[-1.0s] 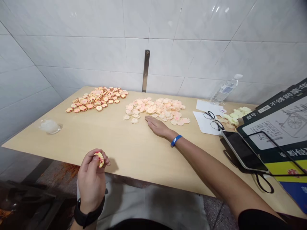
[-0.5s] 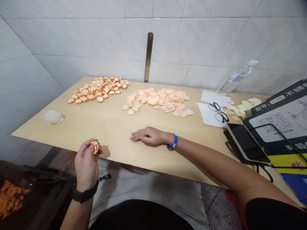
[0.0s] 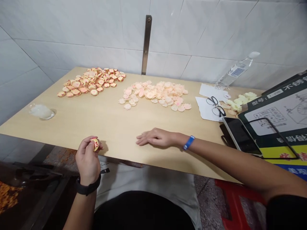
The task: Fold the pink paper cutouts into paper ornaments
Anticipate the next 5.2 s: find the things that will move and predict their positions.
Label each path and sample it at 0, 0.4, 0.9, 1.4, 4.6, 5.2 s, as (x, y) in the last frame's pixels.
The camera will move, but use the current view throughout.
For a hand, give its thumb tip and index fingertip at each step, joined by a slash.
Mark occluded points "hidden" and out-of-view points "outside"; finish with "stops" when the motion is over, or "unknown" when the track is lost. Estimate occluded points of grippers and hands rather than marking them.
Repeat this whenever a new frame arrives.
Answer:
stack of red-edged paper flower cutouts: (95, 144) (91, 141) (60, 161) (99, 174) (174, 164) (153, 103)
left hand: (96, 140)/(96, 138) (91, 138)/(90, 137) (63, 156)/(61, 154) (101, 167)/(102, 170) unknown
right hand: (147, 139)/(138, 141) (140, 138)/(138, 127) (97, 139)/(89, 139) (158, 135)/(152, 124) (172, 161)/(174, 166) (157, 104)/(155, 103)

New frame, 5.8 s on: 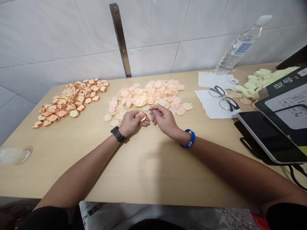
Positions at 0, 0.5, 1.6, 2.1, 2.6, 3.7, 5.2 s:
left hand: (149, 113)/(146, 118) (149, 112)/(145, 118) (149, 114)/(144, 120) (142, 108)/(143, 114) (145, 113)/(144, 112) (150, 117)/(146, 118) (146, 115)/(145, 117)
right hand: (152, 111)/(149, 111) (151, 112)/(148, 112) (146, 117)/(145, 118) (156, 109)/(153, 109) (158, 113)/(148, 113) (160, 115)/(148, 112) (149, 115)/(153, 124)

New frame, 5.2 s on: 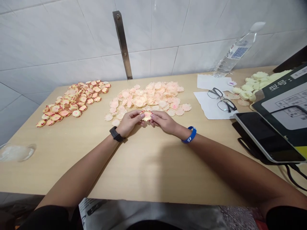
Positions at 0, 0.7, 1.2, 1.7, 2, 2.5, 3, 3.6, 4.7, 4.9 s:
left hand: (146, 115)/(145, 117) (143, 112)/(141, 117) (146, 113)/(146, 119) (142, 112)/(149, 118) (142, 112)/(149, 118) (152, 120)/(153, 119) (152, 121)/(153, 119) (152, 119)/(153, 119) (146, 116)/(147, 121) (141, 114)/(140, 118)

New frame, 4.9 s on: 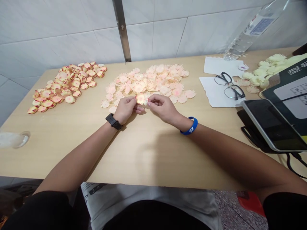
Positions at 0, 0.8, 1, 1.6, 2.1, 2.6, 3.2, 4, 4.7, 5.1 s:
left hand: (140, 100)/(139, 104) (144, 103)/(143, 98) (144, 102)/(141, 98) (144, 102)/(144, 99) (144, 102)/(144, 99) (144, 101)/(144, 99) (144, 102)/(144, 99) (144, 101)/(146, 99) (147, 103)/(145, 106) (143, 99)/(139, 103)

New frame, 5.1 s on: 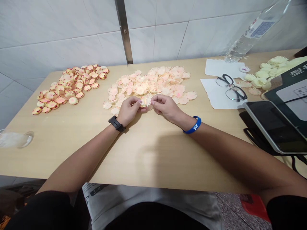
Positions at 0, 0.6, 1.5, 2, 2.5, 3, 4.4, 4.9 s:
stack of red-edged paper flower cutouts: (144, 102) (141, 99) (139, 98) (145, 102) (142, 102) (140, 101) (144, 103) (144, 105)
pale pink paper flower cutout: (148, 101) (150, 98) (154, 95) (152, 99) (150, 104) (150, 99) hidden hidden
left hand: (145, 100)/(141, 104) (142, 99)/(138, 101) (140, 96)/(136, 99) (147, 104)/(147, 98) (144, 100)/(139, 103) (144, 98)/(138, 100) (147, 101)/(140, 106) (151, 107)/(140, 109)
right hand: (148, 103)/(153, 105) (154, 99)/(156, 100) (157, 94)/(158, 96) (148, 103)/(154, 108) (149, 105)/(158, 111) (151, 98)/(156, 106) (150, 105)/(148, 101) (148, 103)/(149, 110)

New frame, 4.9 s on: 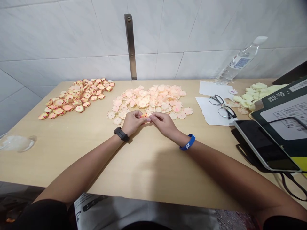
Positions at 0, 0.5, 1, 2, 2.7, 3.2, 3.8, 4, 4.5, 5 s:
left hand: (152, 119)/(142, 120) (149, 115)/(145, 117) (149, 117)/(147, 113) (148, 119)/(148, 116) (148, 121)/(150, 118) (148, 120)/(149, 118) (146, 118)/(146, 117) (146, 119)/(149, 120) (150, 116)/(147, 115) (152, 117)/(148, 116)
right hand: (150, 116)/(150, 121) (150, 117)/(152, 118) (149, 117)/(152, 121) (150, 119)/(152, 122) (149, 121)/(155, 125) (147, 122)/(154, 125) (148, 119)/(153, 122) (148, 119)/(154, 122) (149, 118)/(150, 120) (150, 115)/(151, 118)

